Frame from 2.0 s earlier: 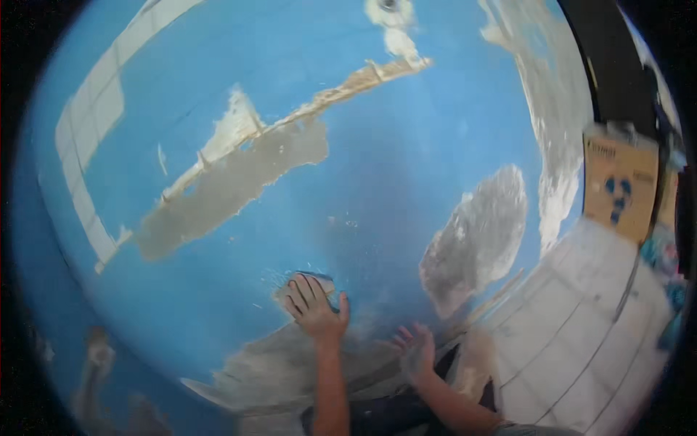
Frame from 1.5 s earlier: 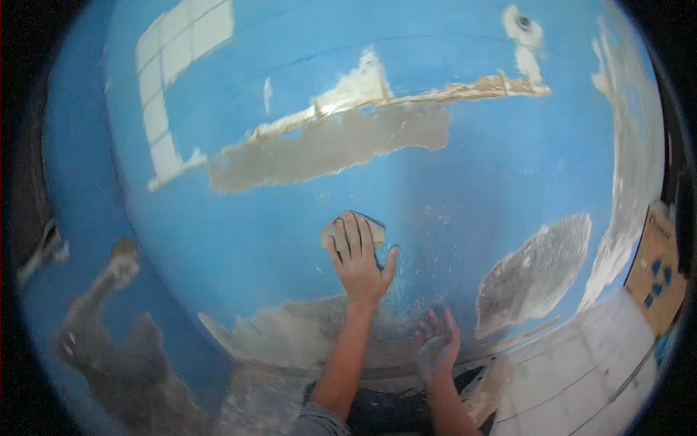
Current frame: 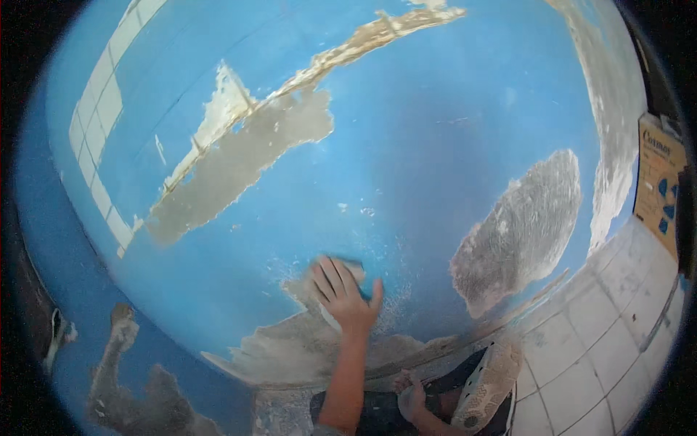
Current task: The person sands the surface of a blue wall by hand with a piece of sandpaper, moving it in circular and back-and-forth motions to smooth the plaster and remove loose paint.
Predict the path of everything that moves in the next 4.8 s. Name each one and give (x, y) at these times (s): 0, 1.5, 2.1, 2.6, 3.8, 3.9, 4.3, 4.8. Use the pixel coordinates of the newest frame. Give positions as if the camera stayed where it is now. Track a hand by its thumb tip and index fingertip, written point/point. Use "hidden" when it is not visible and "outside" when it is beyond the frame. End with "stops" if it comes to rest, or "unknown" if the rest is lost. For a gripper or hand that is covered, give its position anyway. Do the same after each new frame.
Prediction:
folded beige sandpaper: (339, 274) hidden (385, 219) (390, 231) (406, 335) (402, 299) (394, 332) (412, 330)
left hand: (377, 278)/(333, 260) (401, 340)/(390, 324) (376, 370)/(372, 363) (394, 387)/(383, 373) (429, 384)/(421, 373) (433, 388)/(426, 375) (432, 388)/(430, 375) (436, 383)/(426, 374)
right hand: (413, 373)/(403, 372) (436, 344)/(431, 336) (379, 270)/(375, 234) (358, 276)/(378, 235) (388, 355)/(401, 332) (379, 322)/(393, 291) (387, 352)/(382, 332) (416, 351)/(406, 333)

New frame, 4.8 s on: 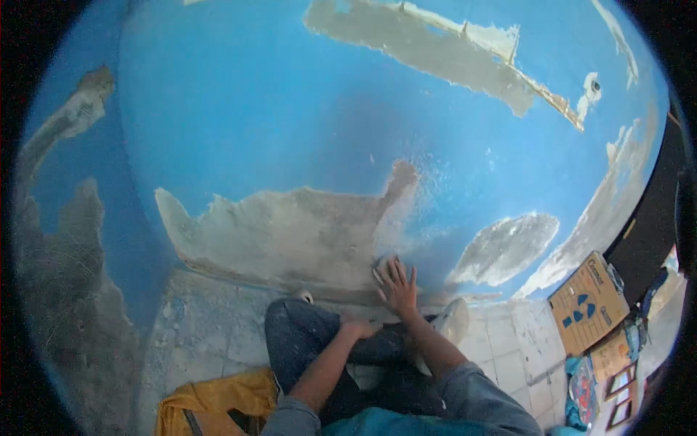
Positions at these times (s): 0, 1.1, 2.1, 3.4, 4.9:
folded beige sandpaper: (386, 269) (371, 270) (365, 273) (412, 230) (383, 266)
left hand: (382, 327)/(365, 318) (368, 330)/(349, 326) (357, 281)/(342, 285) (353, 278)/(349, 283) (395, 285)/(393, 269)
right hand: (377, 290)/(380, 269) (370, 288)/(365, 272) (359, 289)/(359, 269) (379, 247)/(403, 222) (380, 271)/(394, 253)

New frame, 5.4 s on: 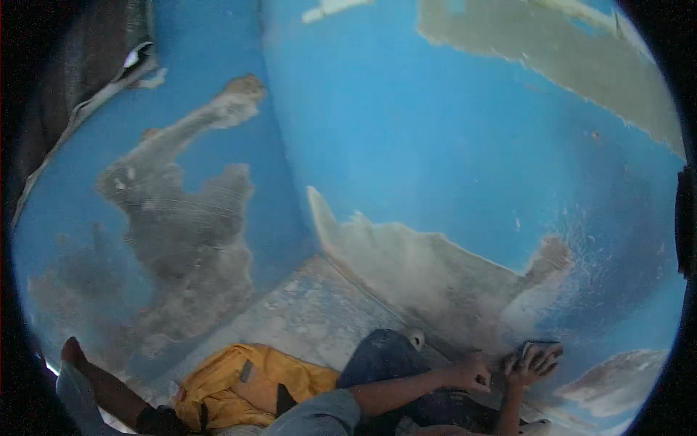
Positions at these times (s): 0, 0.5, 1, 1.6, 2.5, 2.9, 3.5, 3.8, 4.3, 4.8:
folded beige sandpaper: (540, 354) (539, 346) (535, 342) (545, 345) (546, 340) (529, 329) (535, 349) (532, 357) outside outside
left hand: (488, 388)/(480, 385) (480, 378)/(485, 375) (478, 375)/(475, 376) (484, 377)/(482, 370) (486, 378)/(485, 375) (472, 381)/(470, 375) (452, 379)/(438, 366) (447, 383)/(434, 365) (446, 356)/(436, 332) (444, 365)/(441, 336)
right hand: (516, 356)/(535, 344) (521, 349)/(534, 339) (514, 348)/(529, 336) (517, 351)/(538, 337) (513, 341)/(542, 327) (499, 344)/(524, 324) (517, 358)/(528, 352) (513, 367)/(526, 363) outside/(481, 428) outside

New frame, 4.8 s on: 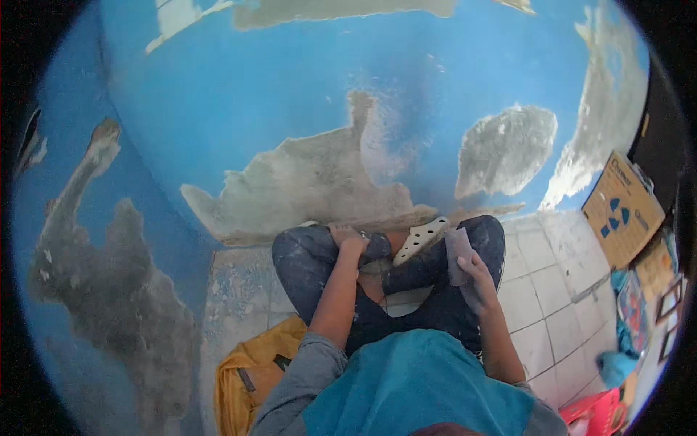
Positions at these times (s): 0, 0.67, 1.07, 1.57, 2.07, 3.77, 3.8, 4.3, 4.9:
folded beige sandpaper: (458, 255) (406, 220) (408, 228) (390, 137) (408, 136) (371, 158) (368, 148) (379, 91) (376, 79)
left hand: (368, 239)/(349, 226) (380, 258)/(369, 245) (367, 185)/(345, 160) (356, 179)/(333, 160) (379, 210)/(354, 191) (386, 159)/(377, 157) (382, 146)/(372, 146) (384, 101)/(389, 83) (396, 95)/(380, 67)
right hand: (461, 261)/(454, 250) (405, 229)/(418, 231) (409, 237)/(419, 233) (399, 151)/(389, 137) (381, 170)/(393, 146) (411, 205)/(402, 208) (414, 206)/(406, 209) (436, 220)/(427, 220) (438, 215)/(429, 214)

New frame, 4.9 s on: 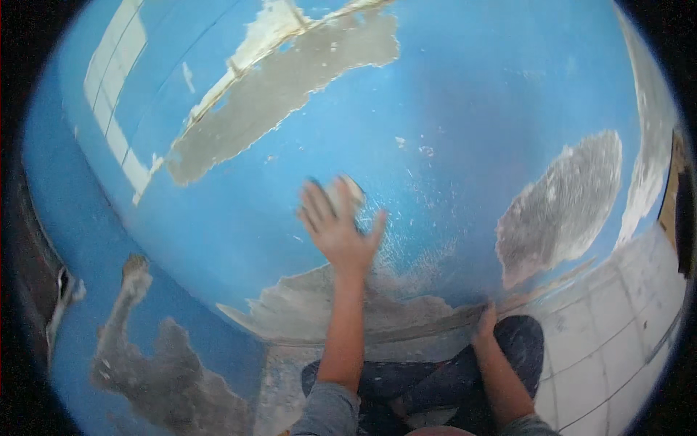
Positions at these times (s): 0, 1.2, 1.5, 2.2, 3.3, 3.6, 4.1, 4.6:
folded beige sandpaper: (339, 196) (407, 254) (411, 266) (416, 308) (431, 340) (437, 329) (437, 328) (449, 328)
left hand: (376, 205)/(337, 177) (433, 261)/(404, 234) (431, 265)/(401, 245) (432, 311)/(414, 294) (430, 331)/(431, 334) (419, 329)/(427, 327) (416, 322)/(424, 325) (353, 312)/(364, 312)
right hand: (488, 299)/(479, 298) (494, 298)/(476, 297) (493, 295)/(476, 297) (484, 302)/(470, 301) (471, 304)/(456, 308) (430, 333)/(432, 328) (439, 329)/(442, 328) (448, 325)/(452, 325)

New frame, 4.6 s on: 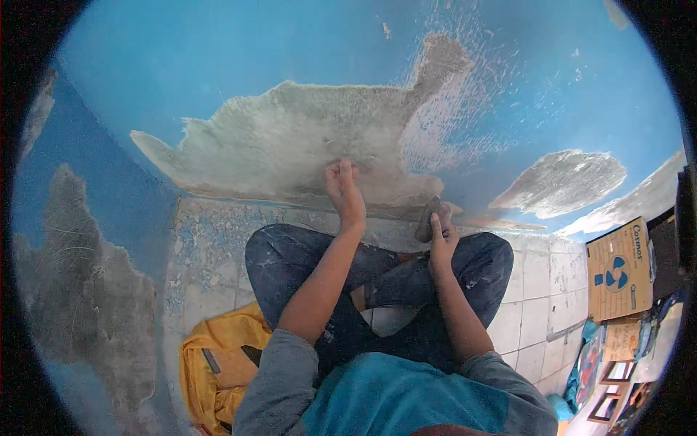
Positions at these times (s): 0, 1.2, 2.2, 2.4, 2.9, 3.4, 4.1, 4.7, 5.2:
folded beige sandpaper: (432, 219) (468, 155) (437, 82) (428, 109) (457, 98) (542, 25) (456, 129) (434, 180) (434, 177)
left hand: (342, 162)/(349, 166) (356, 151)/(331, 123) (358, 152)/(333, 127) (356, 151)/(330, 126) (358, 158)/(337, 136) (382, 176)/(368, 150) unknown
right hand: (436, 216)/(434, 217) (455, 159)/(455, 141) (436, 103)/(425, 87) (413, 132)/(408, 110) (469, 126)/(461, 101) (544, 61)/(553, 29) (423, 150)/(456, 114) (408, 189)/(424, 158) (410, 183)/(434, 154)

